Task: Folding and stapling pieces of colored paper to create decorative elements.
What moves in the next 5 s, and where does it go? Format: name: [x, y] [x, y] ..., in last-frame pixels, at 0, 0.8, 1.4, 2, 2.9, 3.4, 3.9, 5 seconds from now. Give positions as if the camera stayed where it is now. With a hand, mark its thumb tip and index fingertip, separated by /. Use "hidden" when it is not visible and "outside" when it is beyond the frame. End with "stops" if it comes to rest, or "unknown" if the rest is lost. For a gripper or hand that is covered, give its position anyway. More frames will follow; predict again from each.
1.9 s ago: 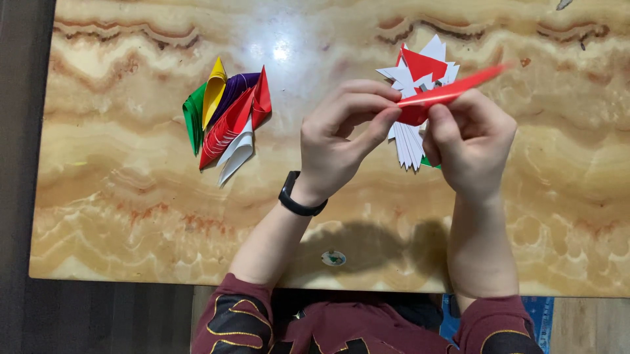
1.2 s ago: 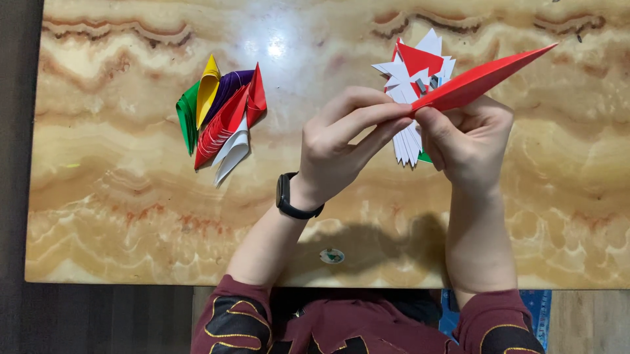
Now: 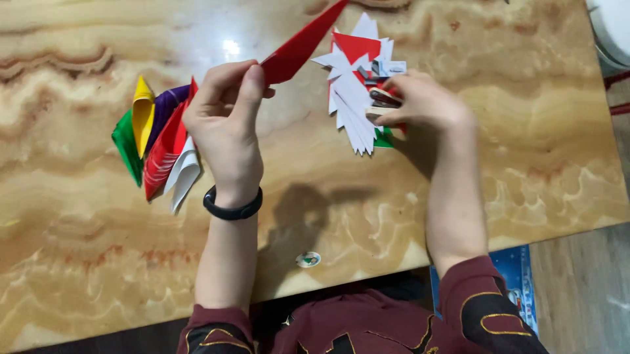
folded red paper cone: [298, 49] [358, 74] [389, 87] [354, 74] [375, 71] [352, 67] [312, 82] [166, 131]
small cream stapler: [386, 106] [357, 111] [372, 112] [373, 112] hidden hidden hidden hidden
left hand: [256, 76]/[255, 68] [308, 97]/[306, 85] [341, 132]/[331, 93] [318, 106]/[309, 76] [343, 109]/[346, 79] [224, 114]/[201, 86] [180, 173]/[158, 153] [175, 164]/[163, 134]
right hand: [385, 125]/[391, 99] [348, 138]/[341, 84] [346, 133]/[356, 98] [371, 134]/[354, 93] [356, 122]/[354, 113] [347, 99]/[347, 102] [312, 117]/[313, 121] [329, 85]/[319, 85]

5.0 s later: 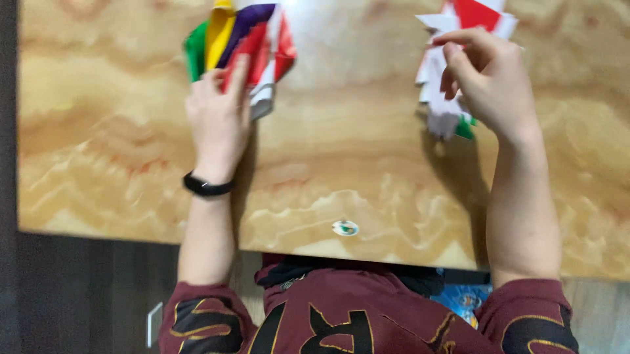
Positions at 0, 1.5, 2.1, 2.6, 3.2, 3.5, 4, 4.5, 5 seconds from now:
red paper triangle with white back: hidden [487, 86] [484, 80] [481, 82] [474, 69] [463, 69] [402, 61] [409, 67] [392, 67]
red paper triangles with white backs: hidden hidden hidden hidden hidden hidden [429, 55] [455, 71] [431, 94]
left hand: [245, 95]/[243, 57] [431, 168]/[441, 157] [428, 168]/[440, 157] [429, 167]/[439, 156] [414, 103]/[423, 78] [428, 80]/[437, 40] [424, 97]/[420, 95] [420, 87]/[415, 92] [375, 52]/[377, 38]
right hand: [451, 50]/[437, 48] [476, 101]/[499, 80] [493, 94]/[502, 95] [464, 102]/[480, 100] [526, 90]/[515, 91] [475, 107]/[480, 76] [424, 120]/[457, 69] [448, 110]/[438, 105] [446, 112]/[440, 110]

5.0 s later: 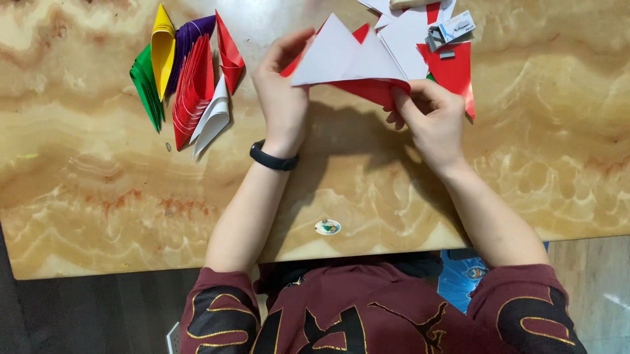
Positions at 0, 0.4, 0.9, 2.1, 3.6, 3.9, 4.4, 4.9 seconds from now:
red paper triangle with white back: [335, 59] [286, 51] hidden [329, 84] [337, 142] [341, 127] [348, 67] [369, 67]
red paper triangles with white backs: [379, 79] [409, 57] [401, 56] [383, 58] stops
left hand: [313, 48]/[313, 33] [263, 31]/[262, 9] [217, 343]/[216, 352] [298, 75]/[299, 39] [312, 159]/[325, 140] [327, 158]/[302, 167] [327, 76]/[326, 64] [343, 77]/[348, 60]
right hand: [399, 94]/[392, 93] [447, 70]/[440, 68] [416, 82]/[416, 56] [335, 151]/[358, 54] [355, 142]/[350, 137] [349, 124]/[349, 123] [362, 60]/[369, 35] [412, 28]/[407, 18]

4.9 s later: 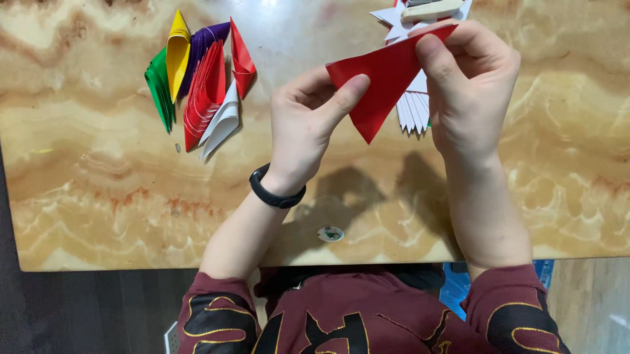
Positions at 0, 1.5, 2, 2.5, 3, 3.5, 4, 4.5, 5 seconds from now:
red paper triangle with white back: [382, 81] [380, 83] [420, 104] [353, 116] [371, 66] [381, 78] [390, 146] [367, 108] [360, 117]
left hand: [357, 89]/[362, 73] [348, 86]/[346, 82] [361, 112]/[354, 103] [338, 93]/[331, 84] [288, 66]/[294, 70] [358, 98]/[361, 88] [375, 120]/[377, 115] [344, 89]/[352, 85] [332, 137]/[339, 100]
right hand: [426, 46]/[422, 36] [408, 79]/[424, 36] [455, 83]/[473, 77] [395, 117]/[400, 108] [404, 101]/[404, 91] [389, 90]/[408, 67] [402, 92]/[412, 95] [391, 112]/[391, 106] [382, 128]/[380, 120]

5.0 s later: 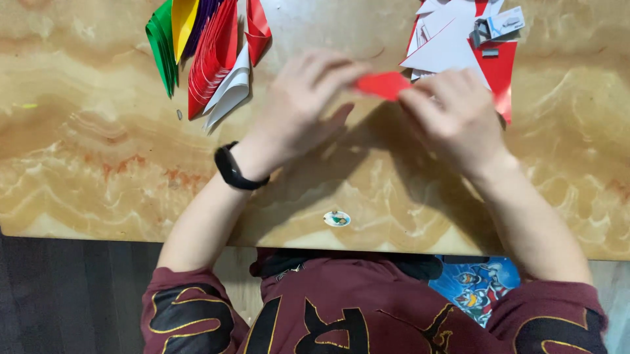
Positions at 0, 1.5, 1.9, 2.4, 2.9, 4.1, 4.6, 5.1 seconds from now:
red paper triangle with white back: [382, 86] [370, 132] [375, 124] [374, 126] [371, 128] [358, 131] [365, 129] [366, 124]
left hand: [347, 107]/[363, 63] [356, 131]/[357, 128] [356, 128]/[354, 128] [356, 130]/[354, 128] [341, 135]/[337, 135] [364, 185]/[354, 136] [363, 176]/[351, 130] [336, 163]/[320, 121]
right hand: [405, 100]/[404, 91] [382, 124]/[381, 119] [366, 153]/[364, 129] [373, 152]/[364, 130] [373, 153]/[363, 127] [370, 160]/[363, 127] [375, 168]/[379, 128] [379, 161]/[378, 132]

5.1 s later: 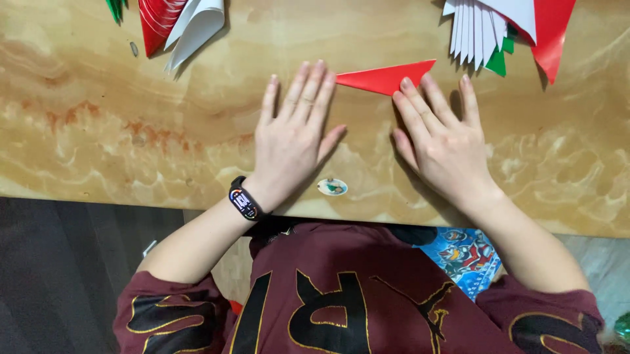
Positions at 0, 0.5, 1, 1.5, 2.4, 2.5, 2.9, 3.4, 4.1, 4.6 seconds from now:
red paper triangle with white back: [387, 79] [405, 75] [406, 42] outside outside hidden outside hidden outside outside
left hand: [345, 126]/[330, 70] [382, 85]/[378, 52] [375, 76]/[361, 79] outside unknown
right hand: [396, 126]/[400, 89] [413, 121]/[410, 90] [452, 91]/[450, 67] outside unknown

